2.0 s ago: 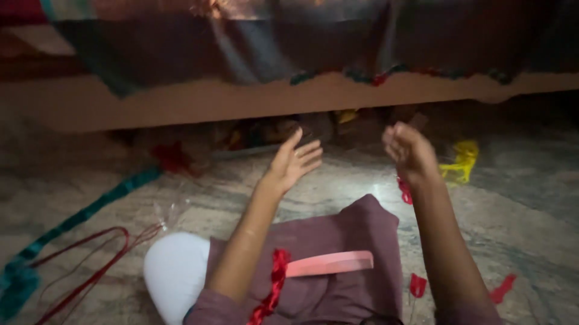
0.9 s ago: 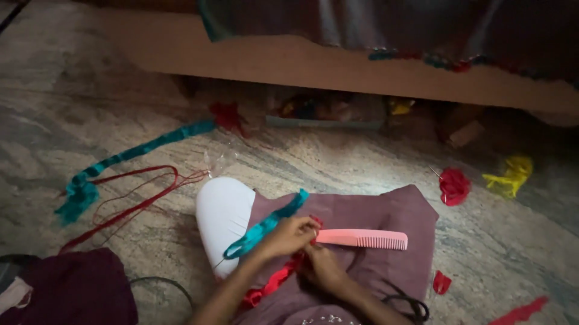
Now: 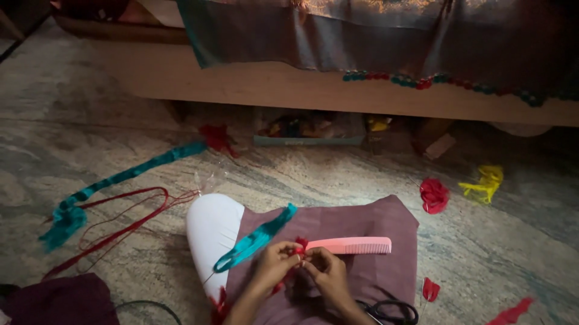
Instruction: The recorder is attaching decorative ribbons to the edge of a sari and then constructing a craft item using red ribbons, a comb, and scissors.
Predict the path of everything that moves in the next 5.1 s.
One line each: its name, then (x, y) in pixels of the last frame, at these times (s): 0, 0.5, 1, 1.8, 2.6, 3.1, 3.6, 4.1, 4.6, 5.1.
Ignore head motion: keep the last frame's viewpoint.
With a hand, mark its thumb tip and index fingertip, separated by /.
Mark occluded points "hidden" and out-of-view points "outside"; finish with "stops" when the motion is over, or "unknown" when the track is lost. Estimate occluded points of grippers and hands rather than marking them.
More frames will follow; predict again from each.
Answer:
red silk thread bundle: (295, 257) (305, 258) (312, 252) (334, 238) (369, 223) (344, 198) (354, 208) (376, 209) (361, 197) (352, 198)
left hand: (299, 258)/(300, 250) (308, 253)/(306, 243) (313, 251)/(312, 244) (334, 229)/(330, 227) (350, 218)/(352, 222) (350, 205)/(358, 195) (312, 198)/(321, 183) (363, 204)/(371, 184) (354, 197)/(360, 181) (350, 194)/(351, 188)
right hand: (304, 264)/(305, 258) (315, 253)/(317, 247) (320, 257)/(324, 247) (352, 235)/(355, 228) (393, 214)/(386, 204) (356, 228)/(365, 203) (403, 231)/(400, 217) (393, 197)/(387, 195) (379, 176)/(381, 167) (358, 204)/(364, 192)

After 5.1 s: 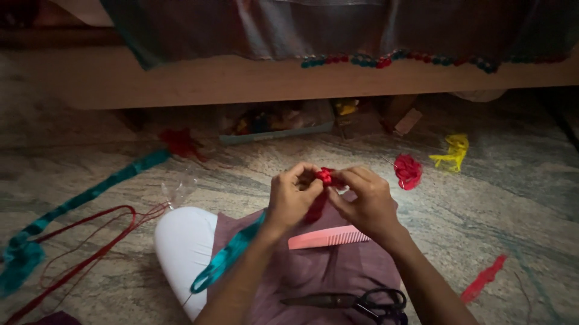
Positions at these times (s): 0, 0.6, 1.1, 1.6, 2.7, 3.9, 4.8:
red silk thread bundle: (323, 183) (316, 183) (326, 180) (326, 184) (359, 208) (345, 223) (341, 229)
pink comb: (329, 237) (329, 237) (329, 237) (329, 237) (329, 237) (424, 177) (431, 188)
left hand: (320, 179)/(320, 172) (322, 180)/(315, 174) (310, 173)/(313, 173) (321, 159)/(325, 161) (341, 209)/(334, 198) (305, 250)/(305, 242) (300, 262)/(300, 255)
right hand: (328, 189)/(333, 175) (327, 183)/(329, 172) (347, 185)/(346, 175) (339, 179)/(323, 171) (446, 213)/(442, 207) (412, 208)/(414, 207) (426, 202)/(432, 193)

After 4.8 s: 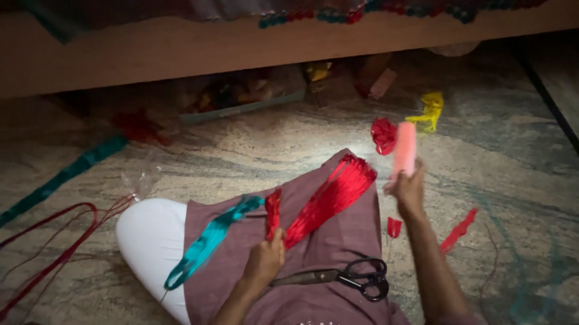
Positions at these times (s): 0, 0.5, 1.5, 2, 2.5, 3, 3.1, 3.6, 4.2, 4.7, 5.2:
pink comb: (404, 155) (382, 167) (358, 185) (400, 167) (373, 175) (376, 167) (400, 160) (397, 161) (388, 154) (363, 185) (355, 181)
left hand: (282, 242)/(282, 235) (277, 252)/(278, 221) (278, 249)/(282, 225) (291, 235)/(291, 217) (287, 234)/(286, 217) (275, 246)/(279, 225) (274, 246)/(279, 227) stops
right hand: (401, 173)/(405, 163) (390, 178)/(394, 176) (363, 198)/(348, 179) (390, 187)/(389, 180) (378, 191)/(382, 184) (384, 188)/(386, 177) (389, 184)/(391, 177) (391, 185)/(391, 176) (385, 183)/(383, 176) (375, 201)/(370, 190) (377, 199)/(374, 184)

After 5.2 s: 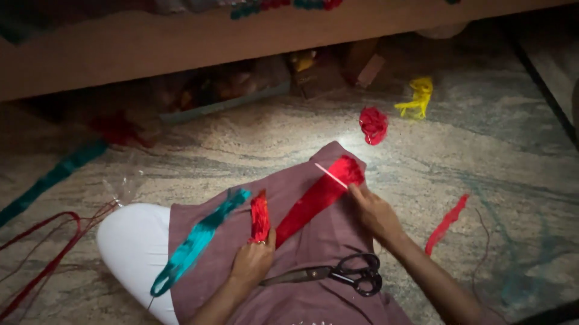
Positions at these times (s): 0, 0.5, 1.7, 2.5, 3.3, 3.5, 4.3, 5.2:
red silk thread bundle: (309, 204) (312, 203) (317, 198) (314, 207) (311, 207) (312, 206) (286, 191) (301, 159)
pink comb: (338, 180) (352, 175) (318, 220) (402, 163) (370, 161) (380, 169) (354, 245) (354, 245)
left hand: (265, 247)/(269, 230) (265, 248)/(269, 231) (268, 249)/(272, 232) (268, 252)/(273, 227) (265, 252)/(270, 228) (265, 253)/(270, 229) (252, 165)/(257, 151) (288, 85)/(298, 101)
right hand: (367, 194)/(363, 180) (374, 185)/(373, 174) (338, 213)/(330, 206) (402, 188)/(401, 185) (386, 180)/(385, 178) (390, 185)/(390, 180) (312, 209)/(303, 190) (313, 147)/(307, 136)

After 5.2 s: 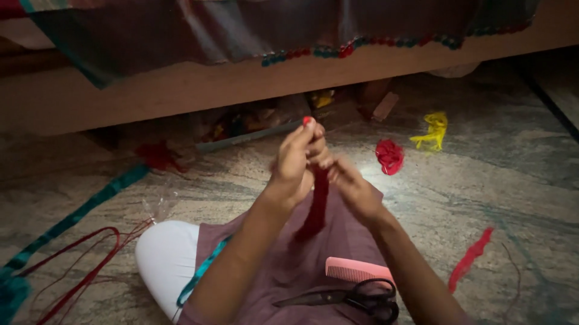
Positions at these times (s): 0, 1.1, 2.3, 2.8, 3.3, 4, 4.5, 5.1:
red silk thread bundle: (318, 190) (323, 232) (334, 227) (337, 227) (330, 236) (327, 233) (328, 232) (331, 231)
pink comb: (364, 272) (365, 209) (406, 184) (343, 229) (370, 203) (342, 220) (397, 184) (400, 187)
left hand: (307, 122)/(317, 138) (274, 239)/(279, 248) (294, 239)/(300, 248) (294, 238)/(299, 249) (285, 247)/(289, 259) stops
right hand: (330, 178)/(325, 167) (396, 229)/(390, 221) (396, 222)/(400, 211) (387, 241)/(375, 226) (392, 228)/(385, 218) (372, 226)/(372, 215) (396, 213)/(396, 197) (397, 219)/(396, 200)

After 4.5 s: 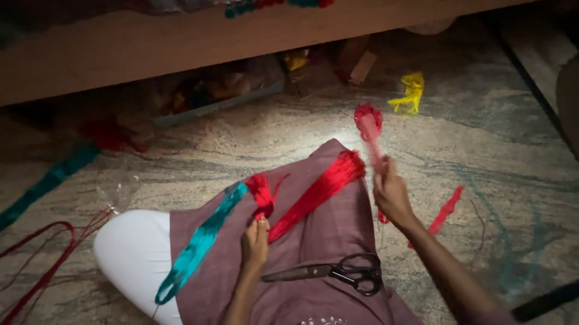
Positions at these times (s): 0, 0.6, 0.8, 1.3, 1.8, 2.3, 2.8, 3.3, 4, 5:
pink comb: (374, 149) (376, 152) (347, 163) (369, 171) (362, 145) (324, 182) (325, 176) (359, 167) (346, 159) (369, 147)
left hand: (263, 220)/(269, 228) (263, 220)/(268, 228) (262, 219)/(267, 227) (257, 221)/(260, 224) (259, 221)/(262, 223) (261, 222)/(263, 221) (264, 223)/(264, 218) (262, 223)/(265, 224) (264, 224)/(264, 227) (265, 232)/(263, 230)
right hand: (372, 178)/(372, 162) (373, 184)/(372, 166) (369, 190)/(368, 169) (384, 183)/(381, 165) (380, 180)/(374, 170) (363, 197)/(340, 182) (359, 195)/(339, 183) (376, 192)/(372, 176) (365, 184)/(363, 164) (379, 172)/(377, 161)

